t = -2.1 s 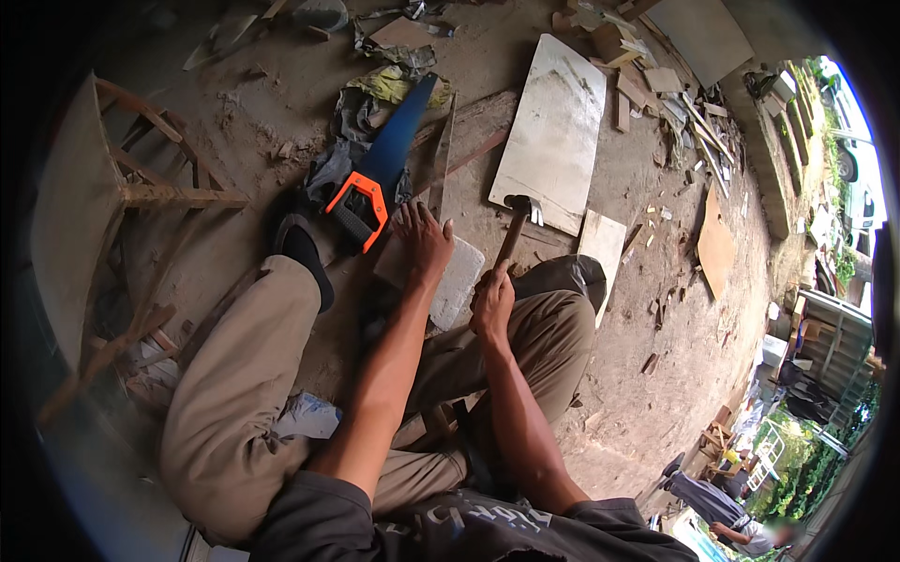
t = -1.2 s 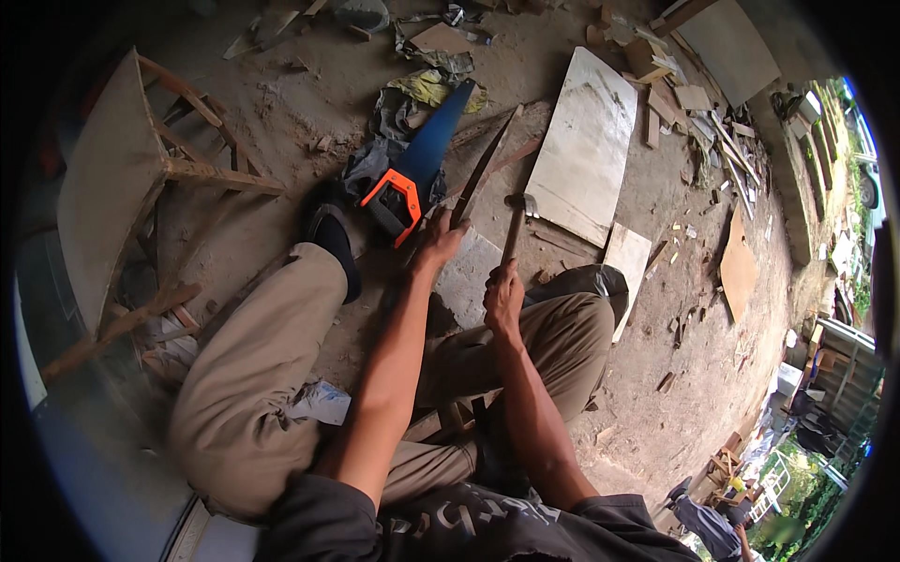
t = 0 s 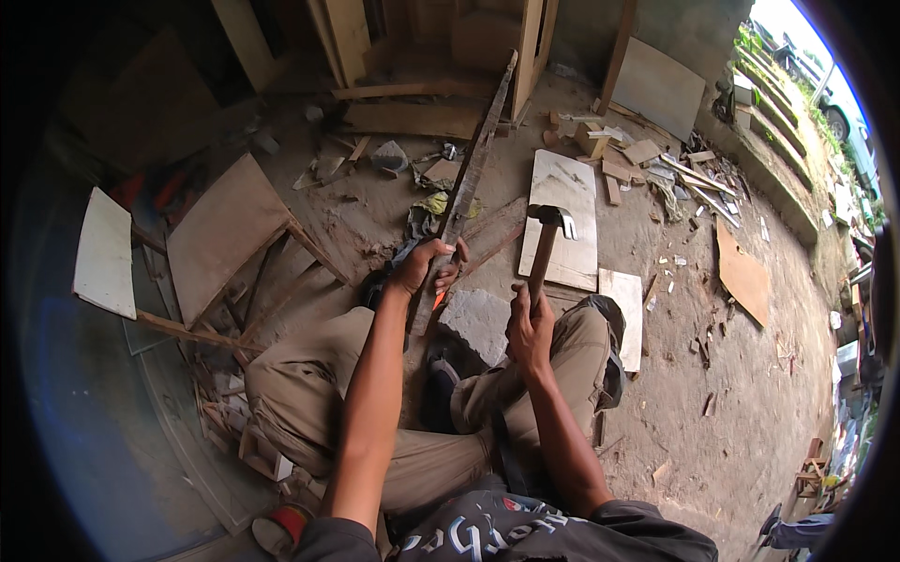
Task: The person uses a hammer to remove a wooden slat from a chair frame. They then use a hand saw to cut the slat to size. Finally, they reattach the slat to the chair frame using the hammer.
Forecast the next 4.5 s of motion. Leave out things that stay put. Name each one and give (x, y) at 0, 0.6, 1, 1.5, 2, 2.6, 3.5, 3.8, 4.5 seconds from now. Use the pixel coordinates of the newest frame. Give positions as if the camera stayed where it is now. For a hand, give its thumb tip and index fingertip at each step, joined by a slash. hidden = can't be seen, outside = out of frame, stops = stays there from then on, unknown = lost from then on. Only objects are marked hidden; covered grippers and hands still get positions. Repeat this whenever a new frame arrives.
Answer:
claw hammer with wooden handle: (543, 256) (514, 271) (495, 303) (510, 294) (523, 268) (523, 278) (525, 296) stops
long wooden slat: (461, 197) (440, 215) (453, 300) (444, 259) (494, 258) (491, 252) (434, 302) (459, 301) (463, 272)
left hand: (449, 242)/(465, 259) (428, 259)/(414, 231) (435, 318)/(422, 314) (429, 255)/(417, 241) (507, 210)/(497, 225) (500, 206)/(493, 224) (404, 325)/(384, 311) (427, 327)/(420, 338) (434, 299)/(420, 311)
right hand: (523, 289)/(514, 296) (500, 308)/(498, 320) (494, 330)/(502, 339) (505, 324)/(507, 331) (514, 296)/(521, 301) (515, 310)/(523, 310) (509, 307)/(512, 326) stops

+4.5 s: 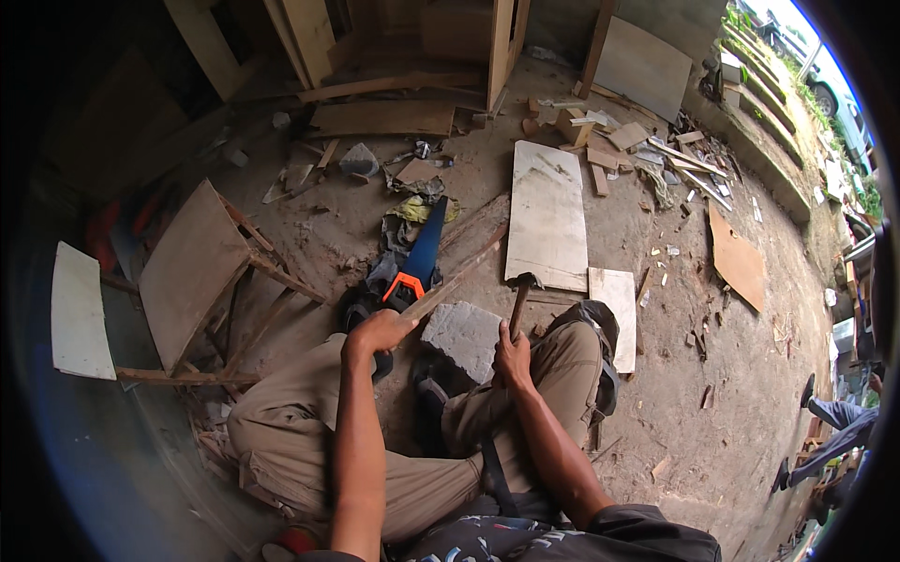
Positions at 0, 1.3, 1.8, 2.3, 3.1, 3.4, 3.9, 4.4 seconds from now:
claw hammer with wooden handle: (519, 308) (511, 259) (497, 295) (505, 303) (503, 299) (500, 277) (516, 277) (497, 299)
long wooden slat: (444, 289) (479, 282) (485, 277) (485, 279) (486, 278) (486, 267) (479, 273) (490, 270)
left hand: (416, 322)/(402, 336) (468, 327)/(465, 299) (473, 326)/(469, 298) stops
right hand: (503, 320)/(504, 340) (501, 283)/(497, 297) (496, 308)/(496, 326) (506, 318)/(509, 339) (502, 317)/(505, 333) (497, 301)/(498, 316) (505, 293)/(504, 307) (503, 313)/(507, 332)

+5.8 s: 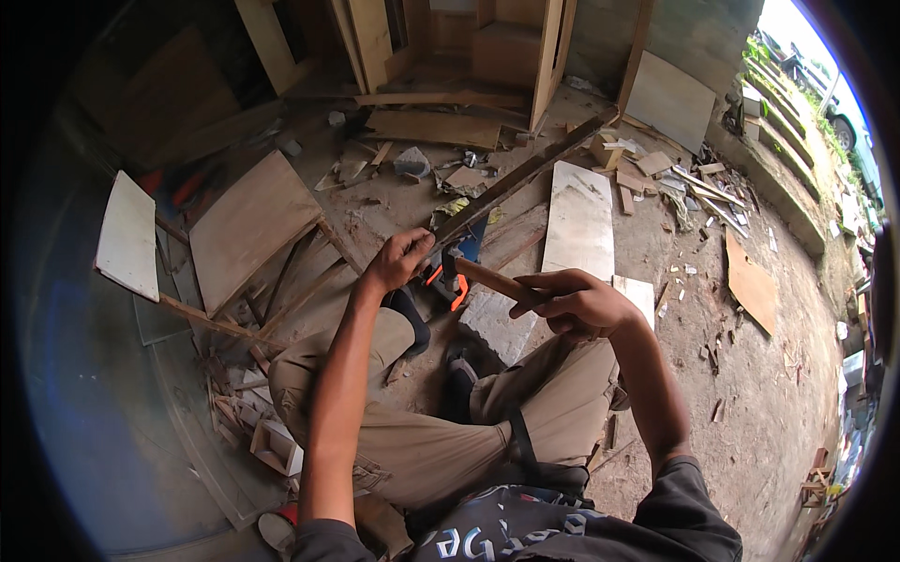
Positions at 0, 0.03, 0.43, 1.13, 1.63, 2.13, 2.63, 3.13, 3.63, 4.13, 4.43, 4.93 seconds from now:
claw hammer with wooden handle: (492, 280) (491, 280) (485, 291) (496, 280) (484, 280) (483, 301) (447, 319) (441, 323) (434, 331) (474, 327) (489, 320) (525, 306)
long wooden slat: (503, 187) (502, 185) (495, 185) (489, 188) (492, 189) (446, 195) (377, 243) (369, 247) (379, 256) (411, 244) (418, 266) (436, 272)
left hand: (432, 234)/(429, 252) (430, 235)/(427, 253) (427, 244)/(427, 257) (428, 259)/(419, 286) (409, 242)/(415, 276) (431, 168)/(459, 183) (324, 194)/(355, 226) (315, 201)/(339, 231) (331, 210)/(346, 233) (400, 197)/(403, 228) (409, 220)/(422, 253) (388, 220)/(395, 236)
right hand: (546, 314)/(520, 283) (545, 314)/(519, 282) (543, 318)/(512, 292) (539, 309)/(520, 284) (513, 318)/(503, 292) (504, 336)/(503, 309) (454, 327)/(451, 337) (441, 329)/(442, 338) (422, 336)/(433, 348) (490, 344)/(489, 351) (506, 340)/(521, 339) (538, 323)/(554, 321)

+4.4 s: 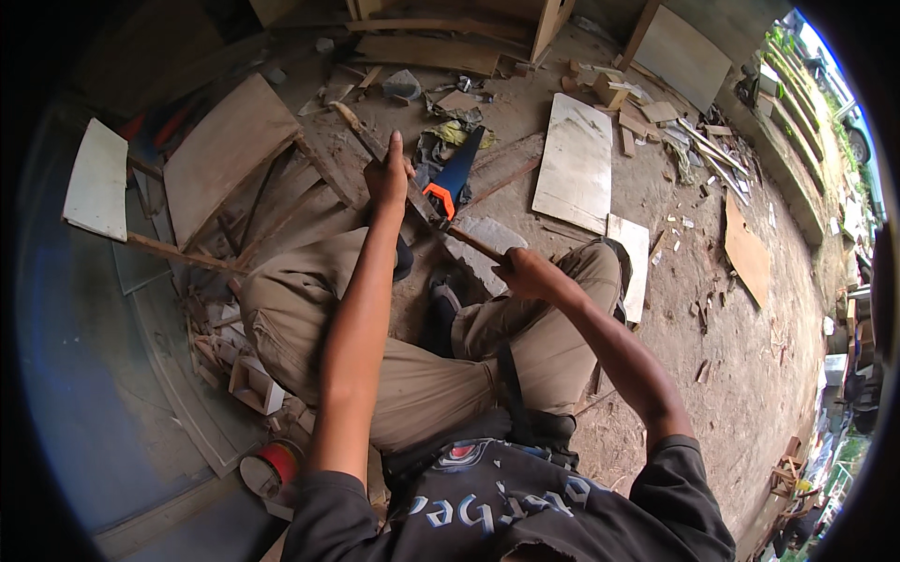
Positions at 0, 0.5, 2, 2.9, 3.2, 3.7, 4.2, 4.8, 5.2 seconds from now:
claw hammer with wooden handle: (477, 244) (517, 233) (535, 243) (541, 241) (531, 251) (537, 255) (522, 245) (542, 209) (545, 226)
long wooden slat: (402, 183) (422, 191) (475, 169) (485, 157) (474, 160) (451, 174) (443, 183) (445, 176) (440, 187)
left hand: (395, 133)/(408, 170) (373, 135)/(379, 153) (453, 97)/(457, 128) (472, 85)/(480, 117) (448, 89)/(452, 115) (405, 104)/(404, 129) (387, 119)/(399, 143) (378, 121)/(411, 126) (364, 137)/(391, 150)
right hand: (494, 267)/(511, 268) (530, 253)/(547, 253) (552, 260)/(564, 267) (553, 264)/(568, 271) (544, 272)/(558, 284) (552, 279)/(564, 291) (525, 259)/(513, 287) (529, 240)/(535, 257) (535, 244)/(541, 260)

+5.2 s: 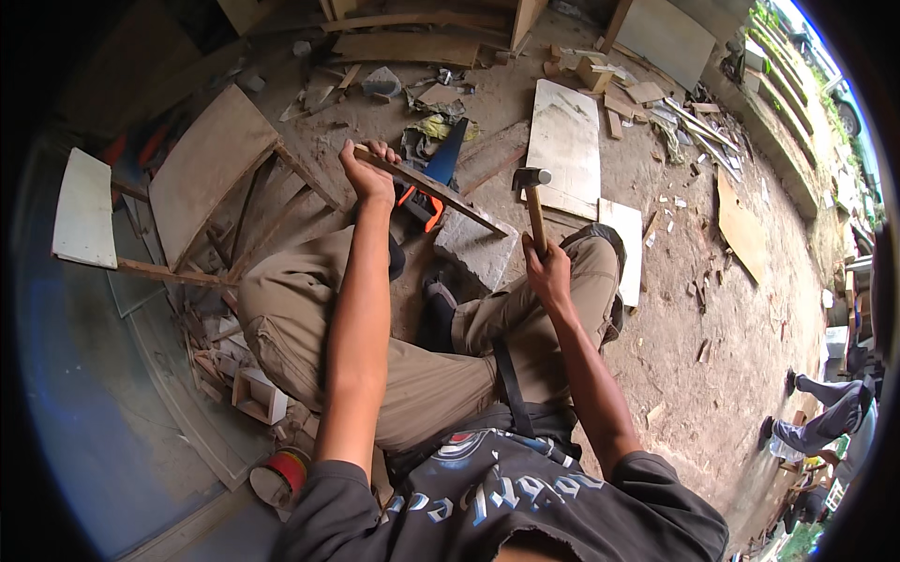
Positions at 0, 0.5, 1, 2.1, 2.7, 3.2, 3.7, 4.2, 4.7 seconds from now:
claw hammer with wooden handle: (536, 218) (512, 230) (527, 228) hidden hidden (477, 192) stops
long wooden slat: (426, 185) (421, 189) (377, 190) (325, 185) (321, 230) (350, 199) (354, 95) (282, 129) (289, 120)
hand saw with orange handle: (440, 167) (440, 167) (440, 167) (440, 167) (440, 167) (444, 176) (433, 191) (387, 63) (319, 96)
left hand: (345, 141)/(373, 152) (334, 149)/(361, 157) (287, 118)/(321, 128) (331, 190)/(345, 185) (326, 227)/(332, 226) (362, 219)/(355, 220) (329, 137)/(321, 117) (287, 135)/(282, 121) (297, 122)/(288, 115)
right hand: (526, 237)/(534, 253) (514, 249)/(519, 253) (522, 236)/(528, 241) (376, 238)/(375, 220) (413, 198)/(423, 196) (424, 224)/(435, 213) (420, 200)/(432, 196) (407, 52)/(422, 94) (328, 112)/(349, 108)

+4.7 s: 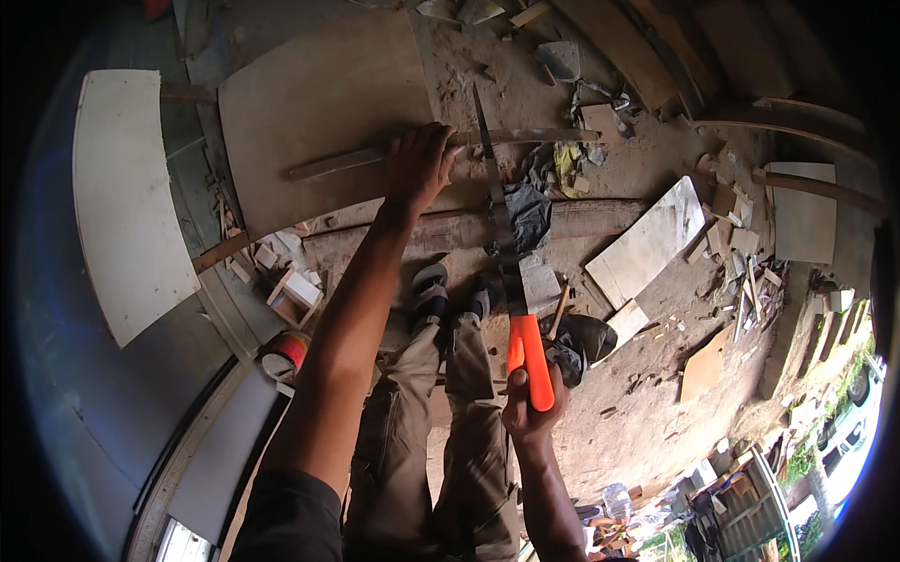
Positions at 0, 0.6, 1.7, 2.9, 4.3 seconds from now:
long wooden slat: (447, 139) (445, 129) (261, 211) (292, 201) (430, 134)
hand saw with orange handle: (512, 274) (510, 273) (444, 138) (486, 161) (499, 270)
wooden chair with white backrest: (326, 119) (326, 119) (330, 153) (347, 121) (342, 115)
left hand: (457, 150)/(449, 130) (456, 133)/(447, 124) (261, 192)/(254, 192) (303, 176)/(304, 183) (442, 144)/(435, 122)
right hand: (511, 371)/(526, 372) (518, 374)/(527, 381) (429, 153)/(438, 168) (466, 197)/(475, 206) (480, 363)/(492, 380)

